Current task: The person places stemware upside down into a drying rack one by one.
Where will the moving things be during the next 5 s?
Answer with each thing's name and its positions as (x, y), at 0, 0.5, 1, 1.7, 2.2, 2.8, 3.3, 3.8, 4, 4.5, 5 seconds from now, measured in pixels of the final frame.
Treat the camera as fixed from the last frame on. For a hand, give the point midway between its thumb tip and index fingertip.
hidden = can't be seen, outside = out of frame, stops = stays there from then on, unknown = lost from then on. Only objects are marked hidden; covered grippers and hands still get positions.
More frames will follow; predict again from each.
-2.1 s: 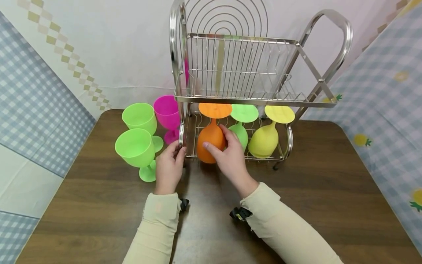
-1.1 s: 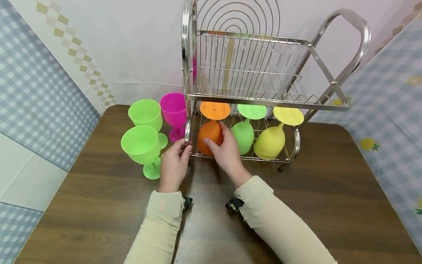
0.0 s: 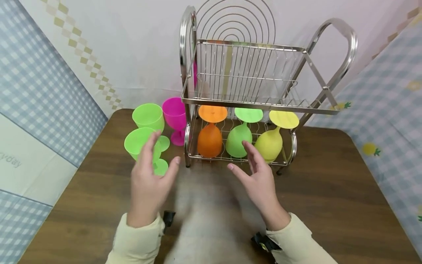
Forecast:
green plastic goblet: (142, 147) (146, 149) (156, 157) (223, 166) (243, 163) (248, 163) (277, 157) (307, 152) (321, 143) (331, 104) (331, 57)
left hand: (170, 144) (139, 139) (149, 146) (201, 151) (221, 155) (225, 157) (209, 158) (187, 147) (185, 144) (190, 143) (190, 145)
right hand: (238, 152) (246, 160) (245, 165) (246, 172) (245, 170) (249, 167) (276, 161) (308, 156) (321, 149) (334, 111) (331, 56)

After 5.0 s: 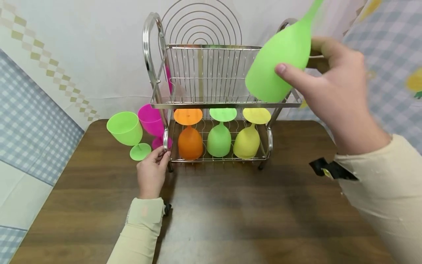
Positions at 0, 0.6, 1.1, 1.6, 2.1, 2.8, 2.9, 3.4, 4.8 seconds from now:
green plastic goblet: (286, 56) (267, 65) (266, 70) stops
green plastic goblet: (128, 132) (128, 132) (128, 132) (128, 132) (128, 132) (128, 132) (128, 132) (126, 133) (173, 149)
left hand: (169, 149) (170, 151) (171, 152) (169, 152) (141, 147) (118, 130) (118, 127) (121, 127) (153, 140)
right hand: (285, 54) (270, 63) (269, 71) (269, 78) (272, 73) (262, 157) (259, 165) (252, 180) (235, 193)

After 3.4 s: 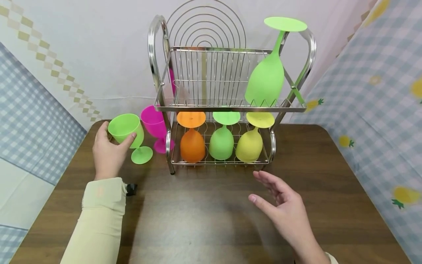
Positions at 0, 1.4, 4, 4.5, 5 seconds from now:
green plastic goblet: (129, 133) (174, 151) (321, 150) (277, 82) (243, 51)
left hand: (124, 127) (155, 142) (166, 146) (173, 150) (174, 151)
right hand: (254, 184) (237, 197) (330, 144) (271, 81) (242, 47)

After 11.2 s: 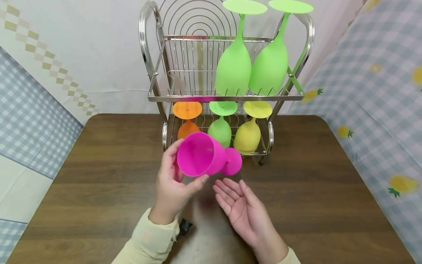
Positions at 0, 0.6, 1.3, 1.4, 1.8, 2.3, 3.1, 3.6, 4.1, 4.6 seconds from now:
magenta plastic goblet: (206, 155) (232, 181) (251, 175) (256, 175) (264, 179) (257, 184) (260, 154) (248, 121) (232, 71) (206, 39)
left hand: (197, 158) (226, 183) (201, 159) (190, 151) (161, 139) (168, 140) (169, 141) stops
right hand: (234, 179) (242, 167) (266, 167) (272, 167) (270, 173) (258, 179) (256, 151) (245, 115) (229, 60) (200, 23)

